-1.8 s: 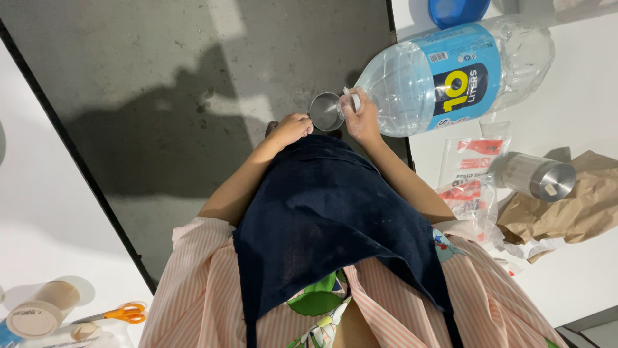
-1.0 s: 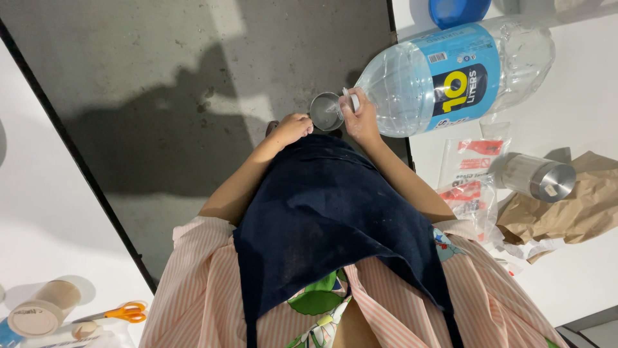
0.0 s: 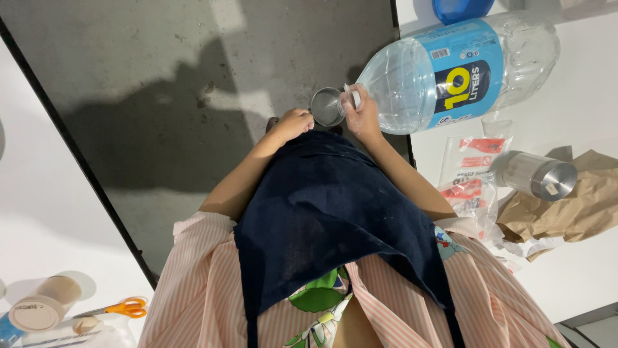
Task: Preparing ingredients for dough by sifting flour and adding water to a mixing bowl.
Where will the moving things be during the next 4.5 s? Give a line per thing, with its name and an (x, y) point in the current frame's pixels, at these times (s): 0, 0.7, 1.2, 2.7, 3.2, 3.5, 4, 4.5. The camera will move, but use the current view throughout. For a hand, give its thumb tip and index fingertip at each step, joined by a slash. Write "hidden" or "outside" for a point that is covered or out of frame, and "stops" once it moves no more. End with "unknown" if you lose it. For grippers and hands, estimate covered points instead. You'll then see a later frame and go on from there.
large 10-liter plastic water bottle: (457, 74) (456, 74) (456, 75) hidden hidden outside hidden hidden
set of steel measuring cups: (327, 107) (327, 108) (327, 107) (359, 71) (305, 85) (239, 90) (94, 149) outside
left hand: (310, 118)/(310, 126) (310, 118)/(310, 127) (310, 118)/(310, 127) (338, 87)/(340, 100) (292, 99)/(298, 113) (232, 105)/(242, 117) (113, 160)/(127, 165) (17, 182)/(31, 182)

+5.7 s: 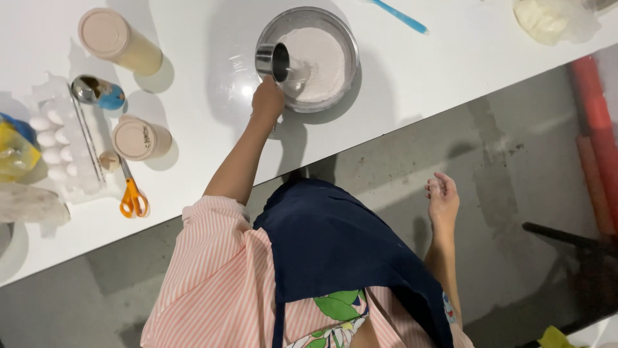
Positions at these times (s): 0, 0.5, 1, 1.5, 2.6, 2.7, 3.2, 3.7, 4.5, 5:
set of steel measuring cups: (272, 66) (282, 61) (214, 84) (203, 71) (189, 86) stops
small plastic honey jar: (151, 140) (151, 140) (151, 140) (151, 140) (151, 140) (159, 140) (193, 150) (232, 150) (236, 150) (229, 146)
round beige honey jar lid: (134, 138) (134, 138) (134, 138) (134, 138) (122, 129) (129, 130) (187, 141) (226, 143) (201, 159) (201, 159)
blue-handled silicone spatula: (398, 15) (398, 15) (398, 15) (398, 15) (398, 15) (398, 15) (398, 15) (398, 15) (382, 7) (387, 2)
left hand: (277, 88)/(273, 85) (261, 93)/(264, 74) (208, 93)/(221, 93) (195, 75)/(190, 79) (141, 133)/(102, 131) (148, 134)/(103, 128) (203, 150)/(161, 122) (243, 150)/(205, 124) (188, 176)/(181, 186) (223, 163)/(206, 155)
right hand: (434, 182)/(435, 174) (420, 166)/(421, 158) (401, 152)/(401, 145) (376, 143)/(377, 137) (350, 142)/(353, 136) (351, 143)/(354, 137) (370, 148)/(371, 140) (385, 95)/(383, 90) (396, 31)/(402, 16) (396, 37)/(393, 37)

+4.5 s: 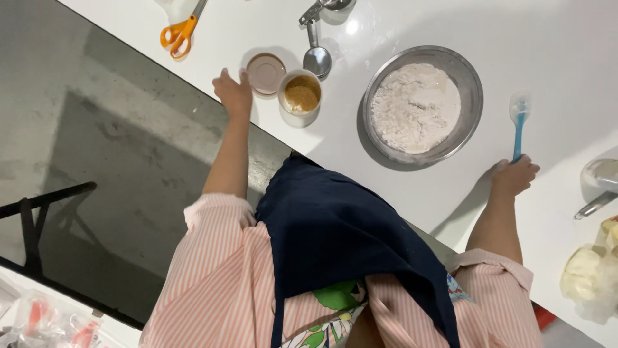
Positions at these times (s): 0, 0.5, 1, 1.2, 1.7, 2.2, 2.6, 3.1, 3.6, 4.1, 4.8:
small plastic honey jar: (300, 95) (299, 88) (373, 56) (401, 52) (424, 69) (432, 70) (425, 61) (431, 60) (439, 70) (407, 54) (259, 19)
blue-handled silicone spatula: (519, 128) (529, 138) (451, 128) (419, 108) (439, 104) (417, 112) (425, 120) (441, 118) (436, 112) (477, 145) (488, 184)
left hand: (244, 71)/(231, 70) (282, 99)/(276, 77) (345, 69)/(343, 45) (370, 63)/(376, 36) (403, 71)/(423, 48) (415, 74)/(438, 53) (404, 58)/(428, 35) (408, 59)/(430, 38) (416, 71)/(438, 55) (381, 52)/(384, 27) (252, 30)/(237, 31)
right hand: (505, 160)/(523, 157) (501, 174)/(499, 170) (449, 174)/(453, 166) (442, 166)/(451, 143) (447, 151)/(455, 127) (424, 145)/(422, 133) (434, 162)/(433, 147) (451, 171)/(455, 152) (456, 157)/(455, 139) (477, 189)/(478, 177) (460, 198)/(475, 197)

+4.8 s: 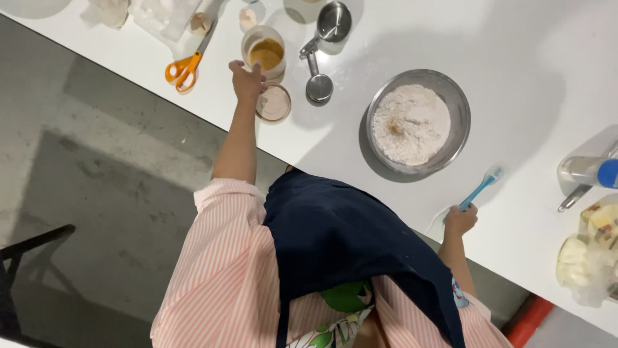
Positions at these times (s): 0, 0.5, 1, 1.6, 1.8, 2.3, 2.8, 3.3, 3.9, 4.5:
round beige honey jar lid: (273, 102) (277, 104) (264, 61) (266, 41) (277, 43) hidden hidden hidden hidden hidden
left hand: (258, 63)/(243, 64) (287, 124)/(270, 86) (285, 89)/(253, 40) (279, 74)/(257, 44) (300, 79)/(288, 57) (409, 341)/(430, 333) outside outside outside outside
right hand: (458, 205)/(472, 203) (446, 190)/(459, 182) (433, 191)/(444, 183) (402, 255)/(413, 251) (387, 274)/(396, 273) outside outside outside outside outside

